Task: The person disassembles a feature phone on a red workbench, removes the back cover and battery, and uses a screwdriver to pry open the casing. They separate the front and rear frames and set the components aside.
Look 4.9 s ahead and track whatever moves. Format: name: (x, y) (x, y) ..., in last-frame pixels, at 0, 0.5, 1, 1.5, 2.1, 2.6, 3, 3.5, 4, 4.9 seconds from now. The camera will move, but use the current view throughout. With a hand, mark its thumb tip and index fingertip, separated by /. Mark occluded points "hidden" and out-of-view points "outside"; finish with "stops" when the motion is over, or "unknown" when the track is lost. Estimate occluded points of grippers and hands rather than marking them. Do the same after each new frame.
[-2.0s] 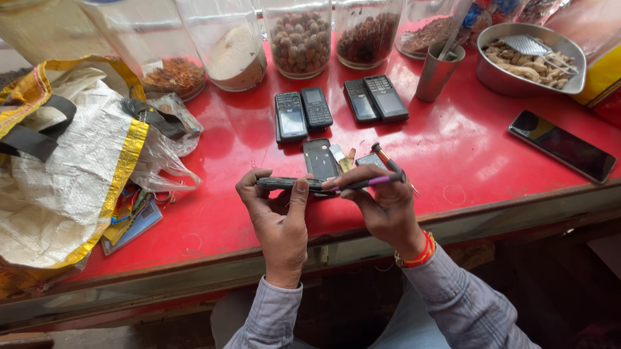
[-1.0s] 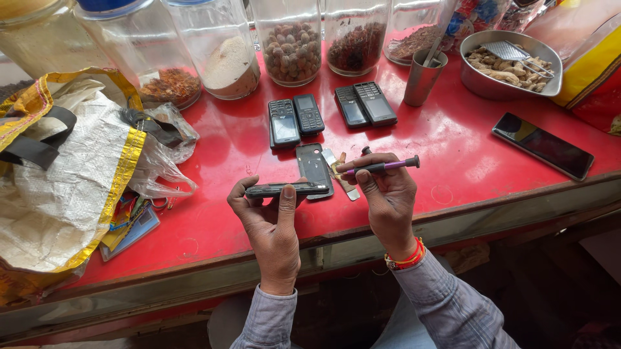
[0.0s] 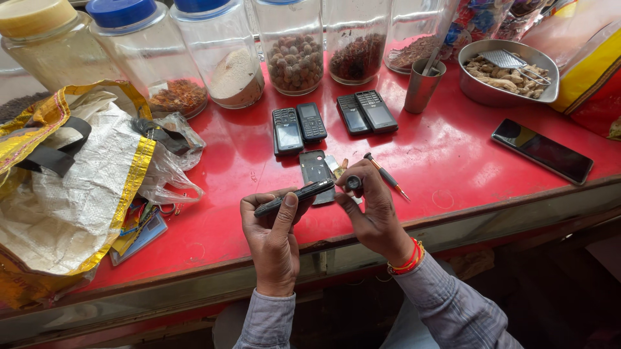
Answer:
black feature phone body: (294, 198) (306, 202) (319, 197) (313, 197) (310, 197) (310, 198) (310, 188) (314, 185) (303, 184) (305, 203)
phone front frame with keypad: (293, 195) (305, 199) (318, 194) (311, 193) (309, 192) (307, 191) (306, 185) (308, 182) (297, 179) (301, 202)
purple and black screwdriver: (353, 183) (360, 196) (352, 192) (352, 189) (342, 190) (344, 193) (339, 184) (334, 177) (321, 170) (314, 180)
left hand: (288, 198)/(273, 196) (304, 198)/(294, 200) (308, 198)/(313, 223) (297, 198)/(311, 220) (289, 194)/(307, 218) (290, 194)/(314, 205) (298, 200)/(307, 176) (300, 198)/(306, 172) (292, 196)/(301, 169) (317, 224)/(309, 193)
right hand: (338, 191)/(342, 183) (325, 197)/(350, 184) (332, 195)/(347, 187) (317, 207)/(339, 182) (312, 200)/(336, 186) (315, 199)/(339, 186) (308, 209)/(315, 176) (310, 196)/(311, 183) (301, 194)/(305, 178) (312, 222)/(299, 181)

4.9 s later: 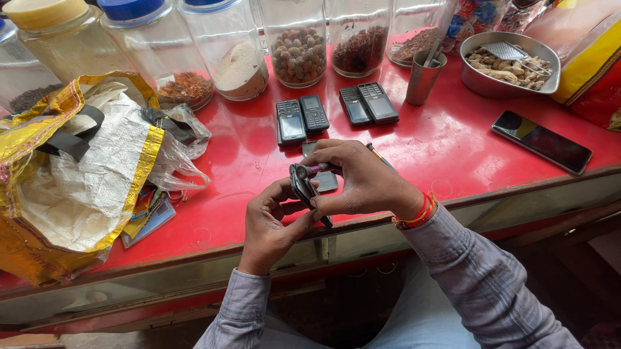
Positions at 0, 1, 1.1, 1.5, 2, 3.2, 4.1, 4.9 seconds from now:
black feature phone body: (307, 192) (295, 203) (295, 203) (297, 204) (296, 205) (278, 195) stops
phone front frame with keypad: (303, 191) (301, 196) (301, 196) (302, 198) (299, 199) (278, 188) stops
purple and black screwdriver: (315, 170) (351, 228) (347, 233) (339, 230) (360, 221) (346, 197) (353, 154) (350, 151)
left hand: (318, 213)/(311, 183) (319, 211)/(289, 179) (319, 211)/(289, 180) (323, 217)/(289, 182) (320, 214)/(288, 182) (290, 198)/(271, 182) stops
right hand: (313, 210)/(301, 170) (327, 242)/(331, 223) (321, 245)/(325, 225) (318, 245)/(321, 224) (343, 235)/(349, 218) (324, 211)/(327, 195) (351, 167)/(361, 152) (347, 169)/(350, 162)

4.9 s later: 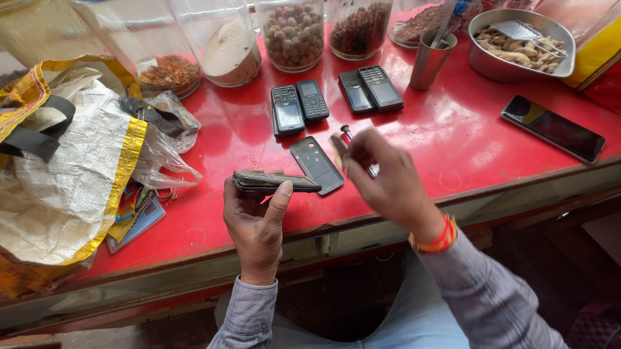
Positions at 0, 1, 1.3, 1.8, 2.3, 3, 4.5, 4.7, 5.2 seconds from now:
flat metal pry tool with tape: (341, 149) (327, 188) (330, 186) (317, 189) (331, 185) (327, 190) (324, 188) (321, 187) (351, 164)
left hand: (288, 187)/(265, 177) (291, 188)/(267, 179) (298, 188)/(272, 180) (289, 186)/(263, 181) (288, 187)/(258, 170) (296, 184)/(258, 161) (288, 184)/(251, 159) (279, 181)/(250, 160) (268, 180)/(245, 160)
right hand: (347, 160)/(351, 153) (334, 202)/(323, 189) (331, 194)/(330, 190) (331, 204)/(326, 187) (340, 195)/(331, 183) (347, 210)/(332, 182) (344, 200)/(329, 173) (340, 203)/(326, 172) (366, 179)/(350, 165)

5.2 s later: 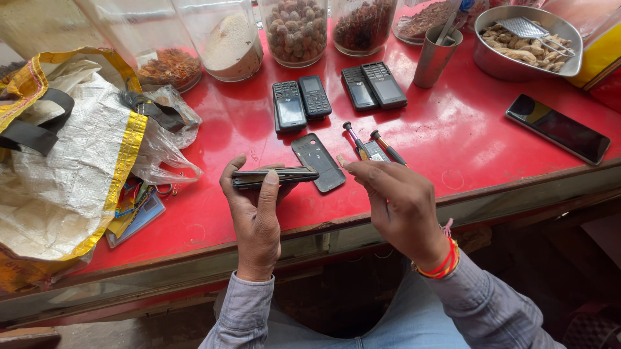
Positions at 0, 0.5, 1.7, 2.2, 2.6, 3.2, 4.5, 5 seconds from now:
black feature phone body: (275, 178) (276, 180) (271, 178) (279, 180) (288, 180) (274, 174) (284, 179) (292, 186)
phone front frame with keypad: (275, 173) (276, 174) (271, 170) (278, 171) (287, 167) (351, 138) (349, 167) (349, 167)
flat metal pry tool with tape: (353, 162) (332, 180) (320, 180) (353, 160) (348, 169) (398, 120) (416, 121) (415, 131)
left hand: (268, 177)/(245, 157) (270, 177)/(245, 154) (261, 176)/(245, 159) (280, 183)/(248, 153) (289, 190)/(262, 151) (278, 183)/(247, 154) (296, 194)/(261, 172) (308, 196)/(269, 181)
right hand: (368, 177)/(352, 163) (344, 182)/(329, 170) (335, 198)/(323, 161) (336, 170)/(329, 147) (333, 173)/(317, 152) (380, 122)/(379, 136) (420, 131)/(415, 109) (427, 136)/(428, 123)

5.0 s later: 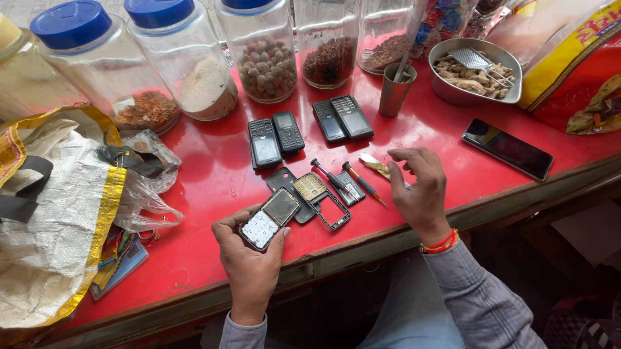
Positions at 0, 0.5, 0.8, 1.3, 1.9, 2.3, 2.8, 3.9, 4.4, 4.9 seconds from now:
black feature phone body: (270, 219) (276, 219) (271, 219) (272, 220) (270, 221) (261, 220) (257, 219) (265, 219) (287, 222) (289, 220)
phone front frame with keypad: (321, 201) (321, 201) (321, 201) (321, 201) (321, 201) (321, 201) (321, 201) (321, 201) (324, 182) (330, 185)
flat metal pry tool with tape: (379, 168) (379, 168) (379, 168) (379, 168) (379, 171) (377, 172) (376, 172) (369, 175) stops
left hand: (286, 228)/(247, 217) (290, 233)/(255, 206) (285, 234)/(247, 205) (287, 235)/(251, 208) (276, 243)/(251, 209) (269, 242)/(242, 210) (268, 239)/(234, 212) (284, 237)/(241, 211) (307, 258)/(256, 202) (273, 257)/(250, 197)
right hand: (392, 163)/(391, 152) (375, 182)/(374, 168) (362, 190)/(361, 180) (406, 169)/(406, 160) (387, 177)/(391, 172) (386, 178)/(393, 175) (384, 179)/(393, 175) (327, 229)/(317, 213) (313, 223)/(301, 213) (281, 253)/(297, 213)

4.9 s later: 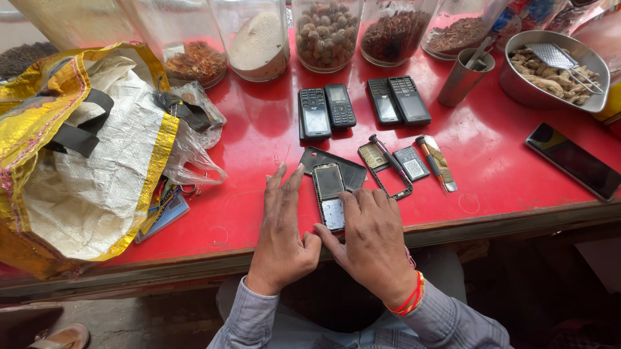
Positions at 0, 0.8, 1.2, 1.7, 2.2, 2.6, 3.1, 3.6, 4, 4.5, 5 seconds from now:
purple and black screwdriver: (390, 159) (383, 150) (400, 147) (400, 193) (388, 180) (387, 181) (388, 181) (384, 182) (381, 222) (367, 239) (358, 249)
left hand: (310, 230)/(298, 166) (353, 230)/(310, 168) (357, 235)/(308, 169) (361, 233)/(309, 171) (360, 233)/(310, 171) (360, 233)/(310, 171) (360, 231)/(309, 170) (361, 231)/(310, 172) (363, 233)/(310, 171) (361, 235)/(311, 171) (353, 231)/(310, 171)
right hand: (319, 229)/(342, 191) (384, 163)/(394, 154) (398, 162)/(403, 153) (394, 199)/(400, 187) (384, 186)/(387, 174) (383, 186)/(386, 174) (383, 186)/(385, 174) (381, 186)/(384, 175) (373, 229)/(384, 214) (358, 240)/(369, 229) (353, 248)/(360, 240)

